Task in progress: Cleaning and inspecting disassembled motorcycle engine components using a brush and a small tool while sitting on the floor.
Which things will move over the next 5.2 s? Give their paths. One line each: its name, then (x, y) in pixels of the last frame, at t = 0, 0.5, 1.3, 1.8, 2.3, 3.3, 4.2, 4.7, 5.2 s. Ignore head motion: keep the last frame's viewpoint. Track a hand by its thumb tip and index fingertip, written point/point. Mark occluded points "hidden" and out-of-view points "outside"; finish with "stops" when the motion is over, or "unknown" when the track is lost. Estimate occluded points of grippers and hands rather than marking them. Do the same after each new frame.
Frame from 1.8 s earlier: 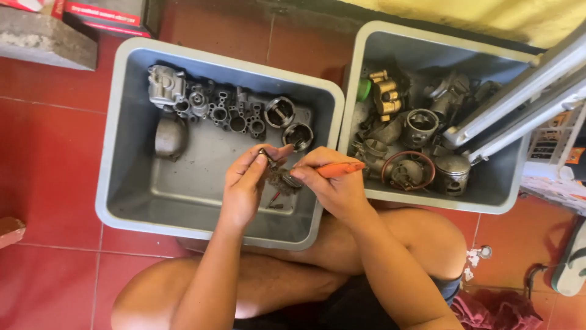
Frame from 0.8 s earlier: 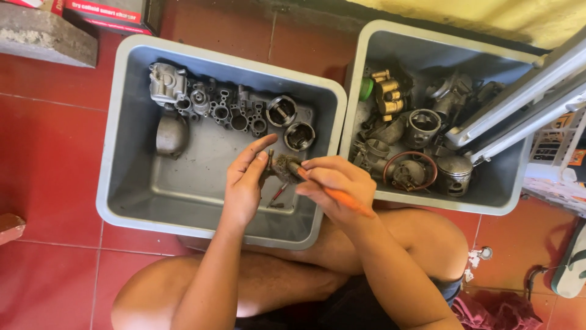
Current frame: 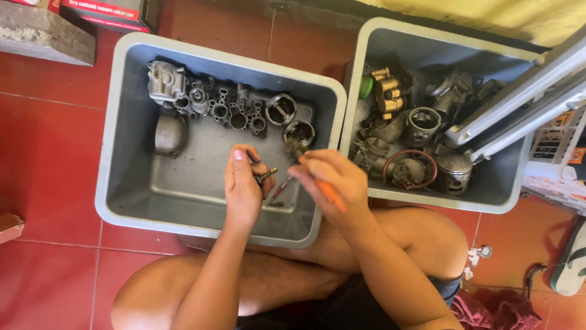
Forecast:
orange-handled paintbrush: (318, 177) (297, 177) (340, 155) (348, 161) (336, 171) (329, 174) (333, 171) (327, 163) (343, 153)
long brass-tipped adjusting screw: (266, 175) (264, 177) (268, 151) (281, 156) (271, 158) (276, 164) (268, 158) (269, 162) (275, 162)
left hand: (229, 153)/(254, 161) (231, 151)/(260, 164) (253, 151)/(259, 156) (267, 153)/(271, 160) (259, 150)/(265, 157) (267, 155)/(268, 162) (253, 149)/(261, 158) (260, 153)/(265, 157) (264, 155)/(270, 161)
right hand: (293, 171)/(302, 172) (279, 173)/(276, 169) (330, 142)/(319, 145) (333, 143)/(329, 157) (320, 158)/(314, 167) (310, 161)/(311, 173) (321, 161)/(316, 165) (293, 171)/(301, 158) (301, 163)/(308, 151)

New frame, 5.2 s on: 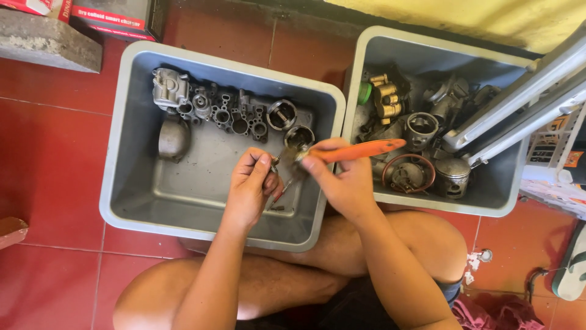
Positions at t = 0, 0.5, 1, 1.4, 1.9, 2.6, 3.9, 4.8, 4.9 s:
orange-handled paintbrush: (342, 154) (339, 151) (327, 158) (332, 153) (328, 159) (330, 167) (342, 155) (339, 154) (338, 157)
long brass-tipped adjusting screw: (276, 162) (277, 157) (272, 163) (273, 161) (254, 170) (263, 177) (277, 162) (276, 159) (277, 155)
left hand: (265, 156)/(271, 161) (263, 155)/(266, 162) (263, 154)/(265, 163) (263, 152)/(271, 157) (249, 153)/(254, 164) (259, 161)/(262, 173) (263, 154)/(265, 164) stops
right hand: (301, 163)/(309, 152) (303, 150)/(312, 145) (293, 165)/(299, 159) (295, 159)/(304, 148) (291, 167)/(297, 159) (291, 165)/(299, 160) (305, 154)/(311, 146) (301, 161)/(307, 151) (300, 169)/(305, 157)

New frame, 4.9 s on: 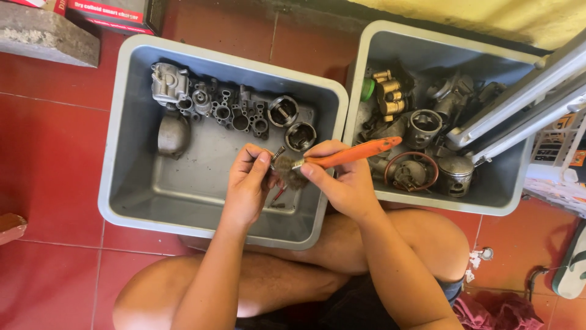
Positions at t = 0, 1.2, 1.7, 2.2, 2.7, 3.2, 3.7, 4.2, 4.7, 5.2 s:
orange-handled paintbrush: (339, 157) (333, 153) (334, 151) (334, 155) (328, 152) (339, 151) (330, 158) (308, 141) (299, 113) (304, 108)
long brass-tipped adjusting screw: (277, 155) (280, 157) (279, 160) (275, 163) (275, 161) (277, 152) (274, 148) (266, 138) (260, 131) (276, 117)
left hand: (263, 155)/(265, 161) (268, 155)/(269, 163) (266, 156)/(269, 164) (267, 155)/(269, 163) (262, 155)/(265, 162) (266, 154)/(266, 161) (265, 150)/(268, 157) (265, 146)/(263, 141) (231, 135)/(237, 129) (227, 139)/(229, 131)
right hand: (301, 169)/(306, 157) (300, 157)/(308, 148) (298, 157)/(304, 150) (297, 164)/(301, 154) (297, 157)/(304, 150) (300, 156)/(306, 145) (299, 168)/(298, 159) (285, 149)/(283, 137) (271, 124)/(268, 123) (282, 117)/(283, 110)

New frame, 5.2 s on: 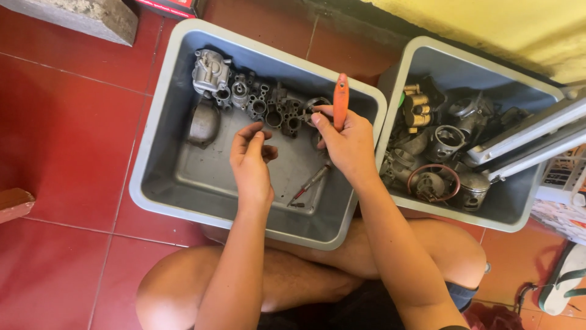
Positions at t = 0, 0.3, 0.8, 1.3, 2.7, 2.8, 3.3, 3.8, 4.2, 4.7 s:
orange-handled paintbrush: (339, 112) (308, 119) (281, 114) (295, 115) (344, 163) (342, 169) (364, 159) (361, 193) (364, 192) (357, 173)
short dark metal screw: (298, 204) (298, 204) (298, 204) (298, 204) hidden hidden (303, 185) (297, 195) (300, 179) (298, 175)
left hand: (258, 134)/(261, 127) (249, 134)/(254, 129) (230, 129)/(250, 119) (237, 129)/(258, 122) (290, 194)/(292, 196) (289, 193)/(291, 196) (300, 176)/(300, 175) (286, 186)/(290, 186) (294, 171)/(300, 168) (291, 165)/(296, 163)
right hand: (317, 118)/(316, 112) (298, 129)/(300, 122) (279, 125)/(278, 119) (292, 131)/(291, 125) (330, 168)/(323, 172) (329, 166)/(318, 173) (344, 150)/(337, 146) (339, 189)/(341, 179) (335, 187)/(338, 184) (338, 168)/(337, 169)

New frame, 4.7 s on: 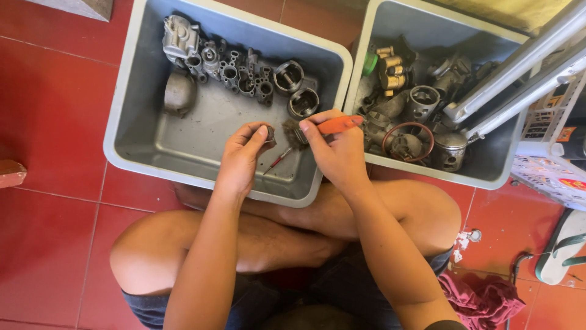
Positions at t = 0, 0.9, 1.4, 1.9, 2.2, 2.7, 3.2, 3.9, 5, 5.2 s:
orange-handled paintbrush: (324, 127) (267, 141) (277, 149) stops
short dark metal screw: (269, 135) (268, 126) (258, 124) (272, 108) (295, 110) (289, 122) (299, 130) (302, 118) (305, 114) (314, 105)
domed metal carburetor cover: (179, 93) (179, 93) (180, 90) (234, 106) (277, 124) (266, 140) (253, 126) (268, 131) (279, 139) (278, 115)
left hand: (264, 128)/(271, 127) (264, 126)/(263, 126) (200, 110)/(160, 94) (233, 136)/(231, 122) (256, 127)/(266, 135) (237, 114)/(265, 110) (224, 104)/(239, 111) (264, 122)/(267, 119) (263, 106)/(282, 116) (271, 131)/(278, 96)
right hand: (306, 124)/(306, 126) (269, 135)/(264, 120) (258, 128)/(259, 118) (271, 111)/(273, 107) (297, 113)/(291, 112) (288, 123)/(284, 119) (299, 136)/(302, 125) (300, 122)/(301, 109) (306, 119)/(306, 108) (319, 106)/(318, 102)

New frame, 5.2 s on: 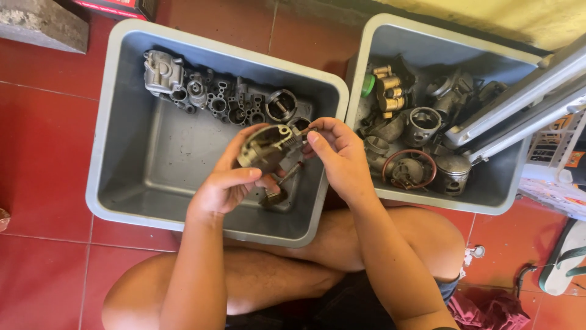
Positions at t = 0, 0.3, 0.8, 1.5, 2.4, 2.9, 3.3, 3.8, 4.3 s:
short dark metal screw: (306, 132) (290, 148) (289, 156) (291, 150) stops
domed metal carburetor cover: (267, 148) (247, 152) (253, 164) (254, 160) (254, 160) (257, 160) stops
left hand: (260, 170)/(267, 125) (247, 157)/(253, 123) (227, 146)/(263, 138) (234, 147)/(262, 136) (237, 148)/(259, 136) (244, 150)/(260, 140) (246, 151)/(263, 144) (244, 148)/(262, 143) (247, 146)/(265, 141)
right hand: (312, 134)/(310, 128) (297, 150)/(296, 142) (293, 164)/(296, 151) (294, 157)/(297, 144) (292, 155)/(298, 144) (296, 148)/(297, 158) (303, 143)/(302, 170) (298, 150)/(297, 174) (301, 144)/(296, 174)

